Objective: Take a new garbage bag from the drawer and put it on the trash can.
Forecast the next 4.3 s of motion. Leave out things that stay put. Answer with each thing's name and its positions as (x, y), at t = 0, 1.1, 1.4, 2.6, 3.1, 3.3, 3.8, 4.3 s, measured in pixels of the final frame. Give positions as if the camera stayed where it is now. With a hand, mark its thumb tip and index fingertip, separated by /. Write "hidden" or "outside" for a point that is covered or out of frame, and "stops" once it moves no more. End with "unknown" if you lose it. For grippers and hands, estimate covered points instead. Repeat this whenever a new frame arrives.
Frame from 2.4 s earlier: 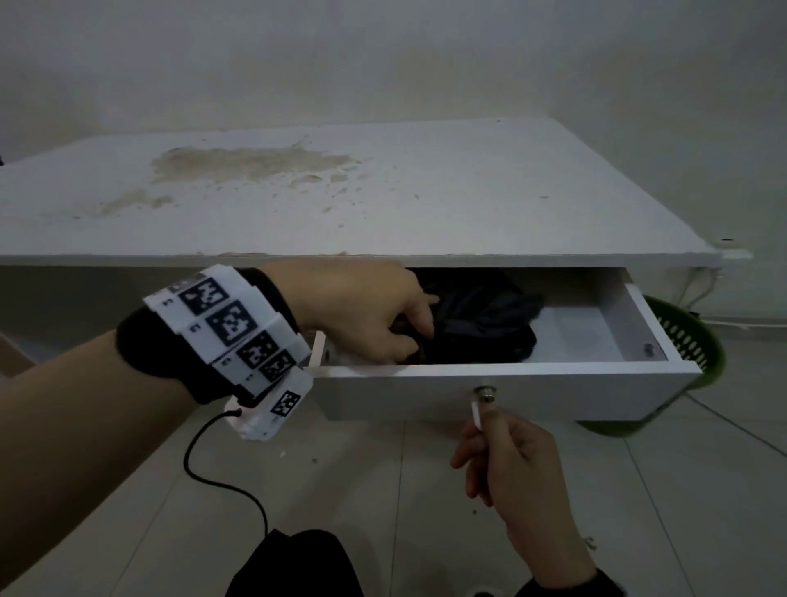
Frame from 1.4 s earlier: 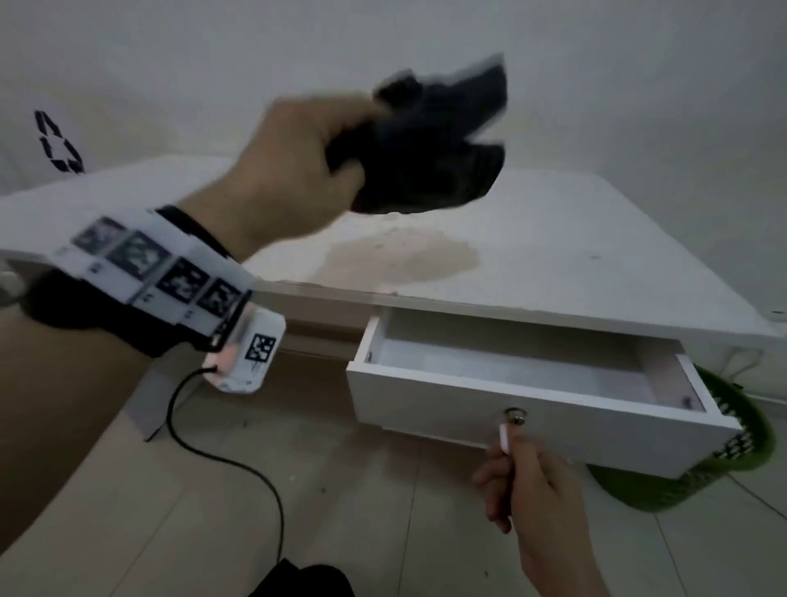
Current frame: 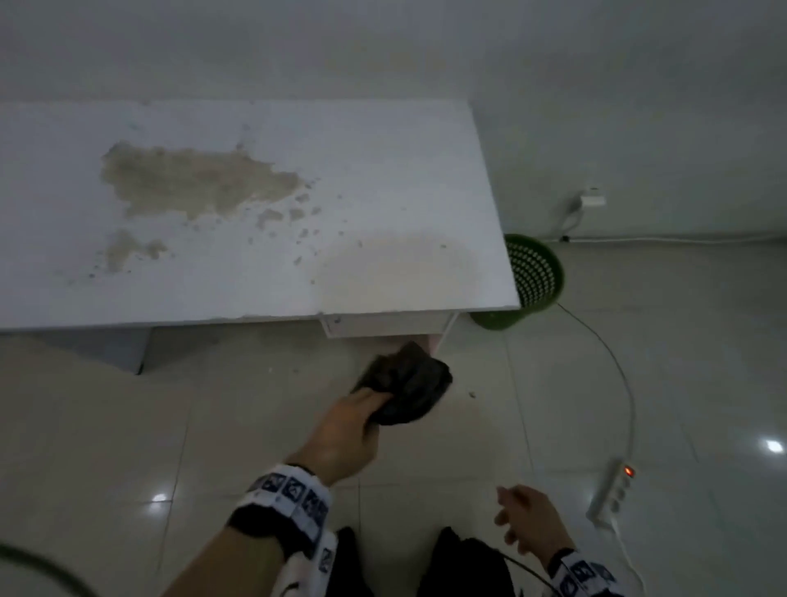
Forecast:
black garbage bag: (406, 384) (588, 300) (570, 258) (565, 237) (549, 241) (550, 231) (550, 235) (544, 245)
left hand: (374, 422)/(396, 399) (578, 304)/(575, 297) (580, 277)/(571, 268) (561, 250)/(554, 243) (533, 240)/(538, 233) (563, 265)/(564, 254) (548, 249)/(530, 241) (501, 234)/(483, 241)
right hand: (500, 491)/(500, 511) (628, 300)/(623, 312) (577, 269)/(570, 264) (570, 251)/(560, 243) (574, 259)/(575, 259) (562, 231)/(553, 232) (561, 250)/(553, 242) (607, 249)/(605, 251)

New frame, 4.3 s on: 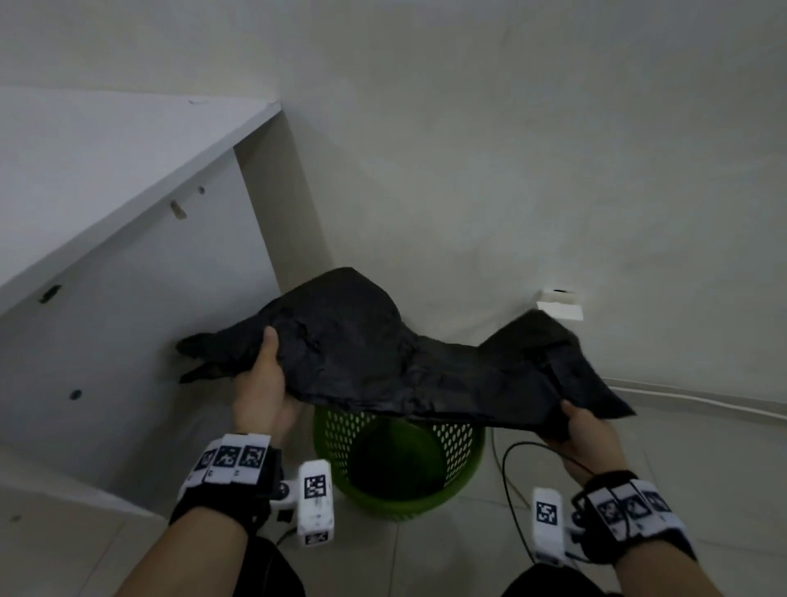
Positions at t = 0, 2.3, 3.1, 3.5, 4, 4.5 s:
black garbage bag: (412, 367) (363, 302) (422, 383) (415, 392) (410, 408) (419, 403)
left hand: (273, 321)/(278, 337) (320, 258)/(316, 248) (313, 320)/(331, 315) (308, 332)/(316, 325) (437, 434)/(423, 384) (421, 454)/(403, 383)
right hand: (565, 400)/(568, 404) (404, 360)/(396, 338) (481, 346)/(494, 349) (526, 376)/(513, 371) (489, 370)/(501, 373) (484, 384)/(466, 389)

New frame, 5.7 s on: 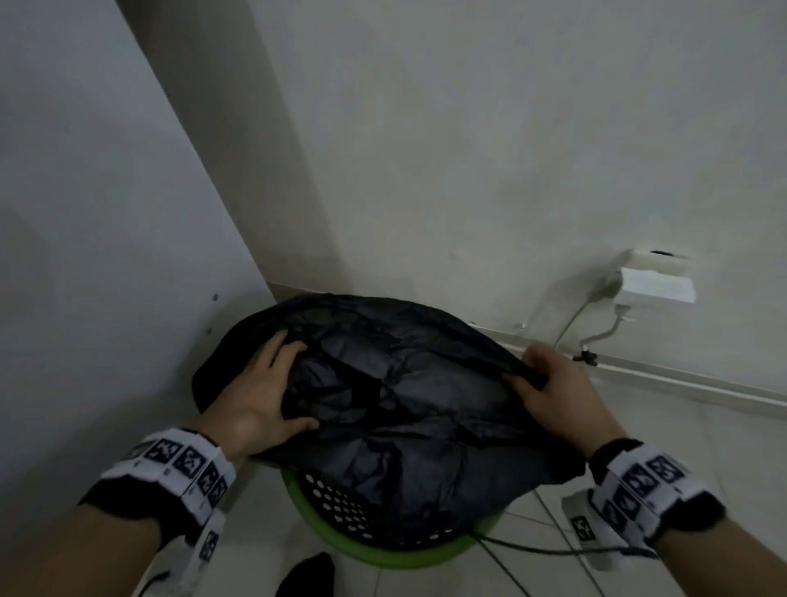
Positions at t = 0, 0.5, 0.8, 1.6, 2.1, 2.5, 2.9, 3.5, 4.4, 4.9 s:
black garbage bag: (393, 406) (409, 393) (416, 384) (402, 460) (396, 435) (398, 490) (437, 571) (460, 583) (458, 554) (437, 573)
green perforated trash can: (393, 492) (393, 492) (393, 492) (393, 492) (397, 436) (408, 474) (428, 592) outside (442, 576) (434, 587)
left hand: (321, 424)/(306, 343) (327, 378)/(319, 310) (326, 371)/(327, 314) outside (317, 443)/(292, 409) (299, 459)/(305, 412) (314, 507)/(347, 462) (331, 512)/(370, 470) (336, 481)/(365, 438) (331, 487)/(361, 451)
right hand: (511, 379)/(529, 381) (546, 365)/(543, 349) (545, 366)/(524, 322) (527, 579)/(511, 575) (519, 415)/(484, 417) (477, 424)/(475, 414) (405, 520)/(440, 486) (366, 578)/(380, 499) (398, 518)/(423, 480) (382, 538)/(389, 538)

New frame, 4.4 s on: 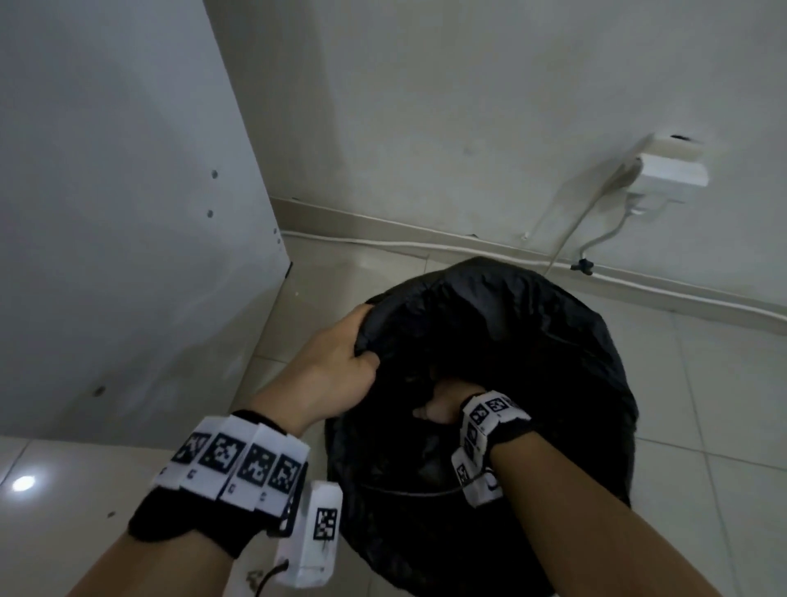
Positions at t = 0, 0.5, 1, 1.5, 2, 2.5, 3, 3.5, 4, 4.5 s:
black garbage bag: (482, 425) (471, 434) (418, 402) (395, 336) (388, 296) (386, 289) stops
green perforated trash can: (480, 431) (472, 442) (418, 409) (394, 343) (388, 299) stops
left hand: (368, 354)/(397, 311) (365, 357)/(393, 324) (321, 326)/(333, 301) (282, 281)/(261, 263) (319, 345)/(308, 336) (393, 400)/(406, 405) (424, 392)/(423, 399) (415, 388)/(413, 383) (440, 391)/(432, 389) (425, 381)/(419, 376)
right hand: (414, 408)/(432, 378) (411, 413)/(413, 418) (513, 353)/(518, 371) (519, 309)/(508, 311) (483, 371)/(487, 360) (415, 381)/(406, 376) (414, 407)/(413, 403) (429, 399)/(431, 409) (429, 404)/(442, 405) (428, 400)/(421, 399)

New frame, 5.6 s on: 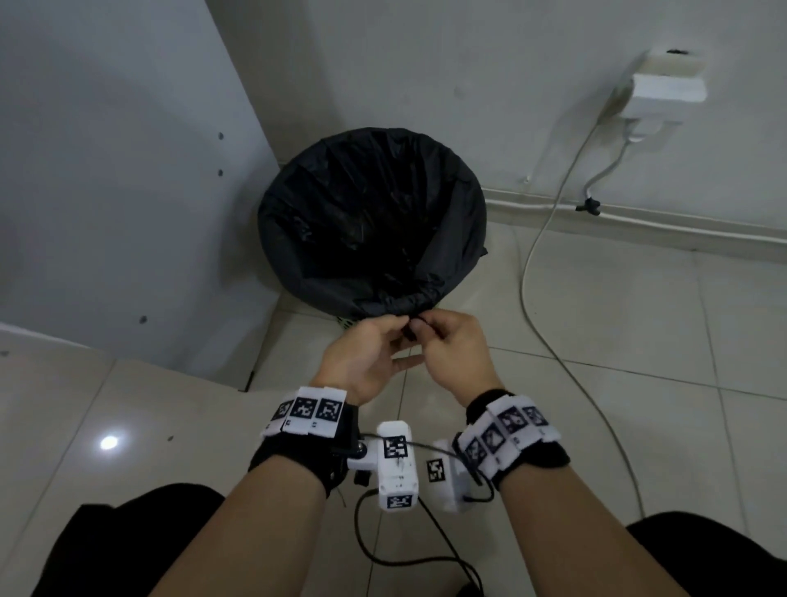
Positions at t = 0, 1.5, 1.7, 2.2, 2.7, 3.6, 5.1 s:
black garbage bag: (373, 227) (376, 231) (378, 228) (369, 225) (396, 220) (387, 216) (388, 209)
green perforated trash can: (373, 239) (373, 239) (373, 239) (370, 239) (397, 234) (387, 230) (390, 234)
left hand: (403, 321)/(421, 316) (417, 330)/(416, 321) (393, 304)/(418, 318) (395, 296)/(403, 309) (384, 299)/(390, 314) (396, 282)/(410, 301) (332, 264)/(331, 256)
right hand: (418, 321)/(411, 334) (417, 325)/(413, 327) (419, 321)/(418, 325) (423, 294)/(410, 302) (403, 301)/(386, 314) (422, 279)/(403, 291) (447, 260)/(436, 262)

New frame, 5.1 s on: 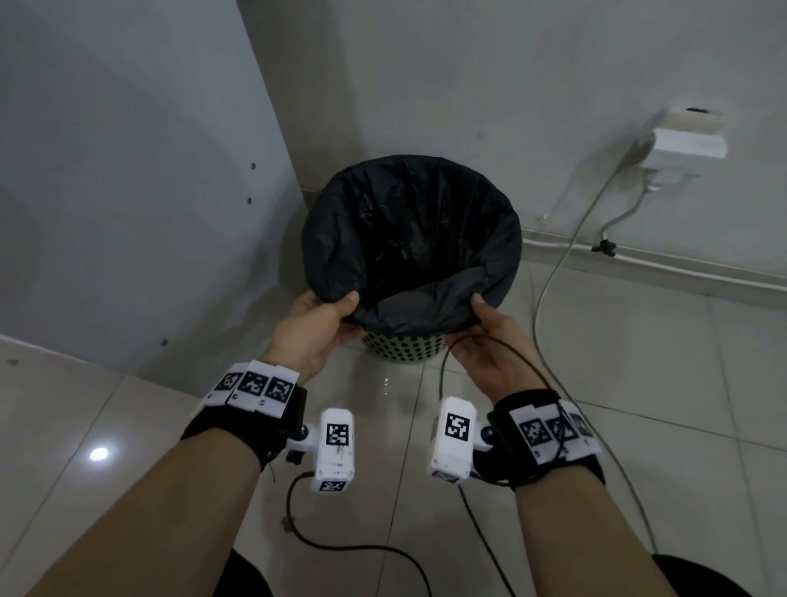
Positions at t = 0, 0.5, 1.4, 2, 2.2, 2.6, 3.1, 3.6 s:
black garbage bag: (412, 245) (420, 245) (429, 247) (441, 248) (440, 246) (445, 246) (440, 242) (440, 241)
green perforated trash can: (411, 267) (419, 268) (427, 269) (437, 265) (438, 264) (442, 265) (439, 261) (438, 259)
left hand: (354, 295)/(352, 286) (355, 294)/(351, 292) (349, 288)/(349, 282) (374, 299)/(367, 291) (372, 292)/(372, 288) (358, 282)/(364, 280) (370, 283)/(375, 277) (377, 288)/(379, 281)
right hand: (468, 298)/(457, 298) (468, 304)/(461, 305) (466, 318)/(468, 315) (469, 314)/(463, 316) (484, 312)/(473, 307) (499, 303)/(481, 300) (496, 301)/(481, 296) (497, 292)/(484, 293)

